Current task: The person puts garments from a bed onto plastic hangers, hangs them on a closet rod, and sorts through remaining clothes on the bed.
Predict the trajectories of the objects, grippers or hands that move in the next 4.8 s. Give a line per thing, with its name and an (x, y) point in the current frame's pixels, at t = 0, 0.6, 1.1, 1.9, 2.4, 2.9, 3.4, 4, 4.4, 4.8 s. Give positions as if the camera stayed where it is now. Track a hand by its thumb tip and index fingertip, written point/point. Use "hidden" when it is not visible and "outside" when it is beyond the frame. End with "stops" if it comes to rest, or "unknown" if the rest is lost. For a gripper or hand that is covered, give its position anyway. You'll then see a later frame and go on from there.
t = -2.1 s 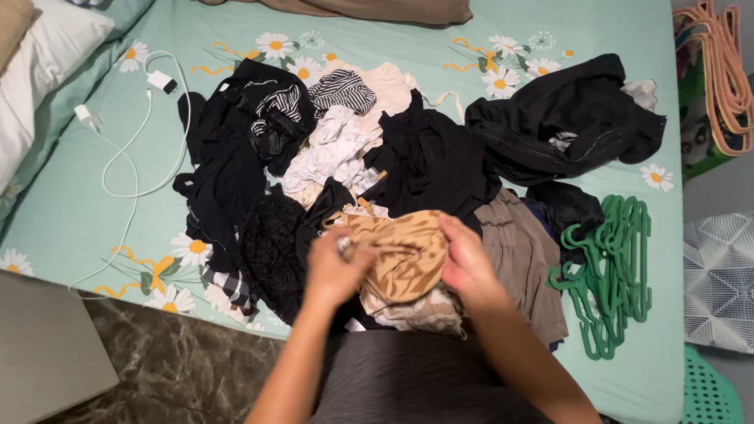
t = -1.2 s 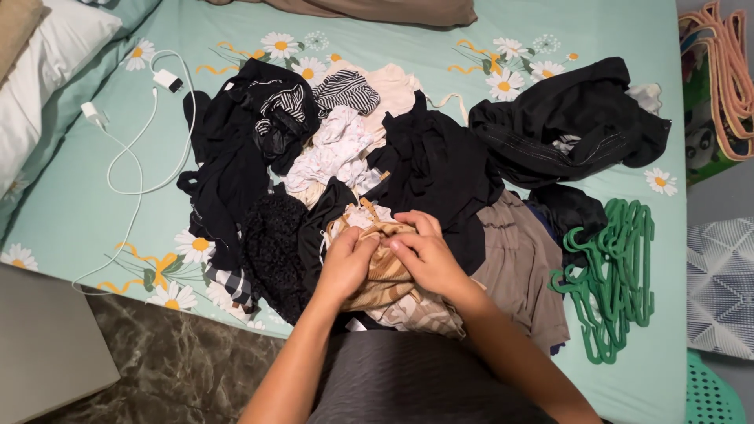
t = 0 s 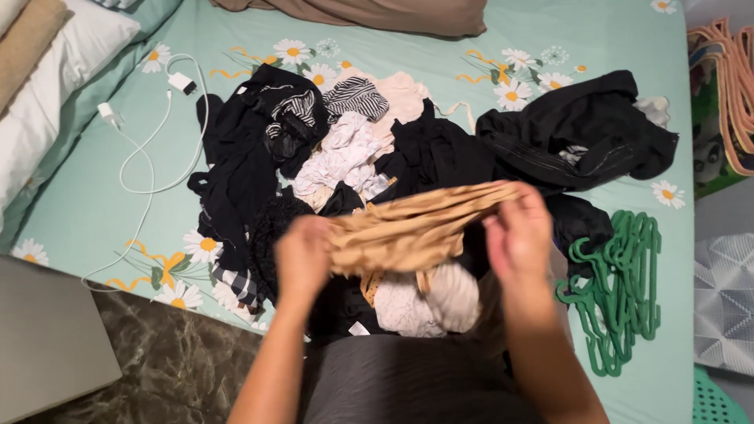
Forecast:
tan animal-print strappy dress: (406, 231) (378, 230) (372, 255) (377, 250) (403, 235) (387, 249) (378, 228) (372, 241) (373, 246) (367, 239)
left hand: (319, 221)/(321, 224) (344, 226)/(353, 231) (320, 225)/(333, 226) (381, 255)/(382, 245) (356, 227)/(346, 214) (390, 253)/(386, 250) (279, 216)/(279, 234) (373, 243)/(373, 239) (340, 237)/(330, 217) (364, 253)/(350, 244)
right hand: (505, 199)/(507, 189) (402, 254)/(401, 245) (404, 240)/(416, 235) (410, 241)/(405, 244) (479, 200)/(468, 202) (407, 252)/(404, 240) (482, 219)/(483, 215) (395, 246)/(395, 234) (400, 265)/(408, 215) (385, 252)/(394, 239)

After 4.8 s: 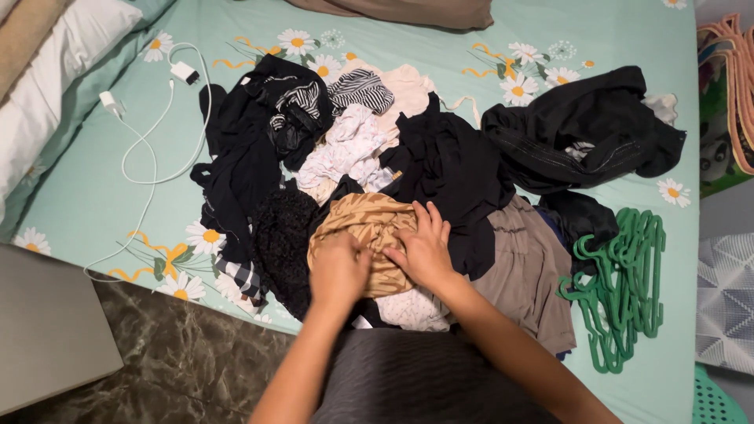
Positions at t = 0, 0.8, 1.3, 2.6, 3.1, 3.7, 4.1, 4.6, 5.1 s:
tan animal-print strappy dress: (370, 238) (396, 223) (393, 237) (392, 230) (382, 257) (354, 317) (349, 358) outside outside
left hand: (367, 252)/(353, 243) (297, 229)/(295, 233) (364, 255)/(359, 248) (407, 269)/(395, 232) (331, 275)/(346, 285) (321, 410)/(278, 417) (327, 371)/(336, 363) outside outside
right hand: (388, 252)/(397, 238) (508, 211)/(507, 211) (419, 252)/(420, 250) (463, 226)/(439, 221) (439, 219)/(448, 211) (388, 313)/(385, 303) outside outside outside

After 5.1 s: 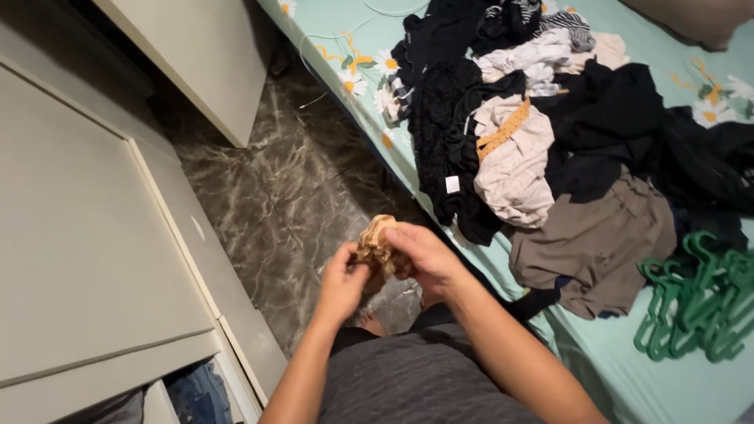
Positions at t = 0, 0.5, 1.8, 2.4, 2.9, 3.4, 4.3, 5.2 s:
tan animal-print strappy dress: (379, 247) (425, 233) (670, 280) (663, 294) (641, 293) (632, 289) (606, 260) (403, 326)
green plastic hanger: (721, 289) (721, 289) (721, 289) (721, 289) (721, 289) (734, 291) (628, 255) (436, 270)
left hand: (370, 263)/(364, 248) (373, 231)/(378, 213) (662, 291)/(635, 293) (628, 244)/(612, 252) (660, 253)/(647, 242) (629, 243)/(627, 236) (572, 198)/(577, 204) (306, 329)/(314, 327)
right hand: (386, 234)/(376, 238) (506, 203)/(492, 203) (704, 258)/(694, 235) (732, 277)/(717, 259) (742, 293)/outside (732, 317)/(743, 315) (603, 249)/(611, 240) (471, 286)/(480, 280)

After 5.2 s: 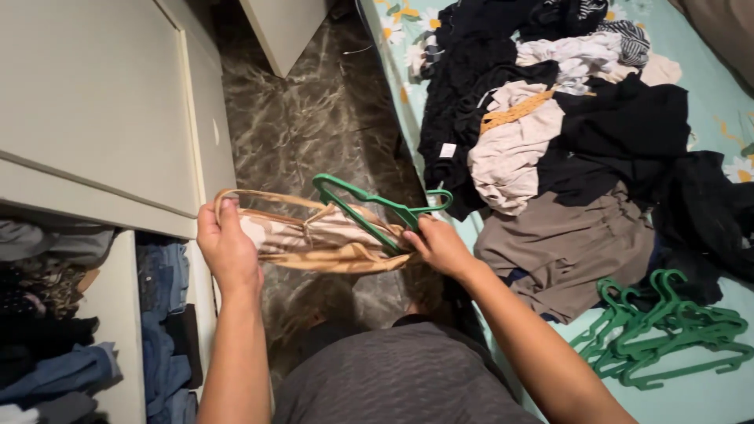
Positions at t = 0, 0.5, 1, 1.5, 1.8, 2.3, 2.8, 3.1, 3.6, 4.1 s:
tan animal-print strappy dress: (324, 241) (299, 251) (301, 246) (284, 264) (298, 255) (303, 250) (306, 251) (306, 251) (299, 253) (316, 234)
green plastic hanger: (383, 214) (359, 234) (337, 203) (350, 229) (343, 217) (333, 211) (327, 210) (293, 228) (339, 200) (371, 165)
left hand: (228, 202)/(237, 205) (247, 201)/(260, 219) (257, 223)/(251, 233) (234, 207)/(244, 230) (259, 209)/(264, 225) (259, 210)/(284, 221) (243, 216)/(258, 226) (262, 240)/(263, 244) (268, 262)/(256, 261) (263, 275)/(258, 271)
right hand: (406, 235)/(418, 234) (385, 253)/(392, 243) (355, 228)/(353, 221) (362, 235)/(374, 232) (362, 233)/(361, 234) (357, 229)/(359, 233) (357, 226)/(356, 225) (330, 255)/(325, 248) (377, 218)/(363, 226) (403, 183)/(388, 193)

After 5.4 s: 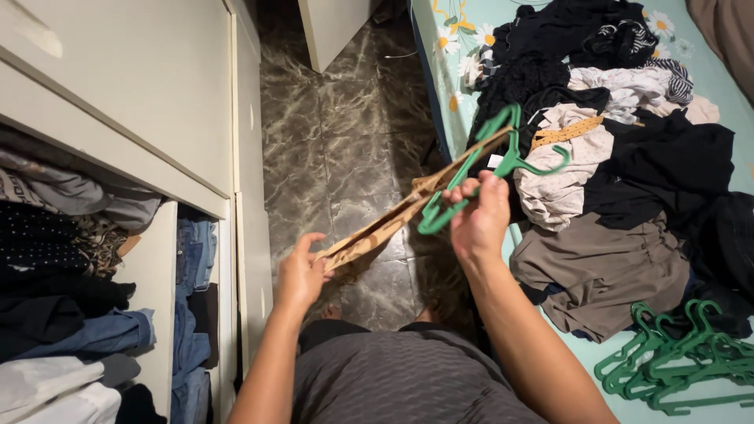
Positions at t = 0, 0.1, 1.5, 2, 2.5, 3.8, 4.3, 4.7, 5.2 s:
tan animal-print strappy dress: (377, 233) (378, 240) (276, 259) (268, 244) (275, 248) outside outside hidden outside
green plastic hanger: (485, 165) (469, 171) (277, 208) (259, 194) (223, 178) hidden hidden hidden hidden
left hand: (322, 259)/(324, 245) (329, 256)/(340, 251) (265, 249)/(269, 232) (256, 254)/(239, 224) (240, 173)/(216, 161) outside unknown
right hand: (494, 176)/(481, 176) (469, 175)/(464, 174) (286, 219)/(280, 215) (264, 206)/(258, 203) (267, 168)/(256, 157) unknown

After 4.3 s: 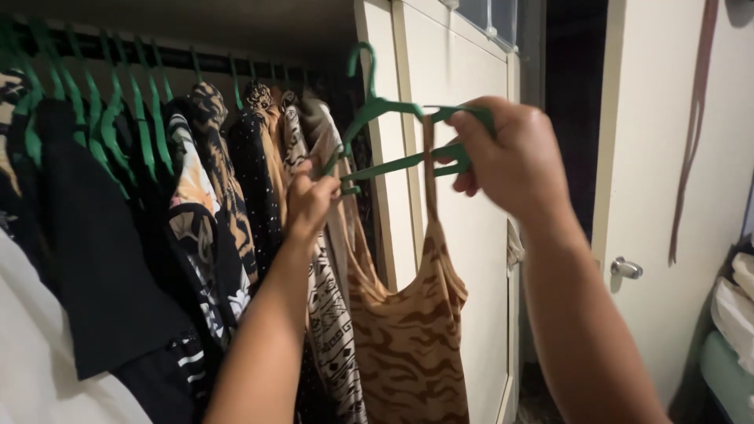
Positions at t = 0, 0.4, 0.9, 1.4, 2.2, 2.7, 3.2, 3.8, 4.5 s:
tan animal-print strappy dress: (406, 342) (362, 294) (339, 286) (341, 280) (367, 334) (364, 333) (351, 296) (353, 293) hidden
green plastic hanger: (389, 132) (321, 107) (289, 90) (304, 91) hidden hidden hidden hidden hidden
left hand: (333, 177)/(315, 162) (279, 142)/(296, 154) (253, 134)/(289, 135) (253, 143)/(257, 141) (357, 305)/(355, 286) (350, 363)/(344, 353) (297, 392)/(290, 377) (347, 404)/(344, 384) outside
right hand: (457, 116)/(452, 126) (347, 103)/(352, 119) (307, 111)/(307, 114) (322, 115)/(321, 111) (350, 272)/(371, 237) (355, 353)/(357, 348) (350, 291)/(353, 289) (355, 375)/(356, 378) outside

